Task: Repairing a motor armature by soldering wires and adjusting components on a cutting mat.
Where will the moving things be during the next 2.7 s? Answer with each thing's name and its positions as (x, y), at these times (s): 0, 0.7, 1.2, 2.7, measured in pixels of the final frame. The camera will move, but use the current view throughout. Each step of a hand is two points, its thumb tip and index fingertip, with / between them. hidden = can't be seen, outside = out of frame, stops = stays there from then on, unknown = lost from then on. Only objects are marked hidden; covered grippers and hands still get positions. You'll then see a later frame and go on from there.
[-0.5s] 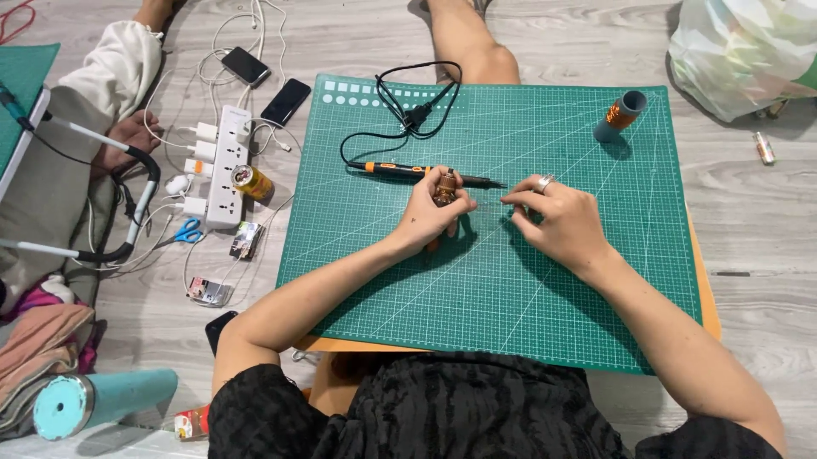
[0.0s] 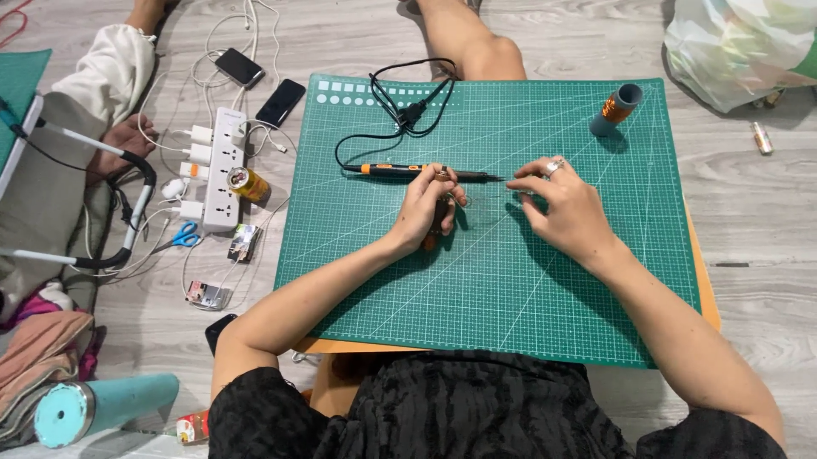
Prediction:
left hand: (450, 181)/(453, 179) (457, 189)/(463, 185) (449, 183)/(461, 182) (477, 200)/(461, 183)
right hand: (525, 198)/(514, 189) (499, 203)/(492, 202) (518, 195)/(499, 190) (494, 215)/(478, 202)

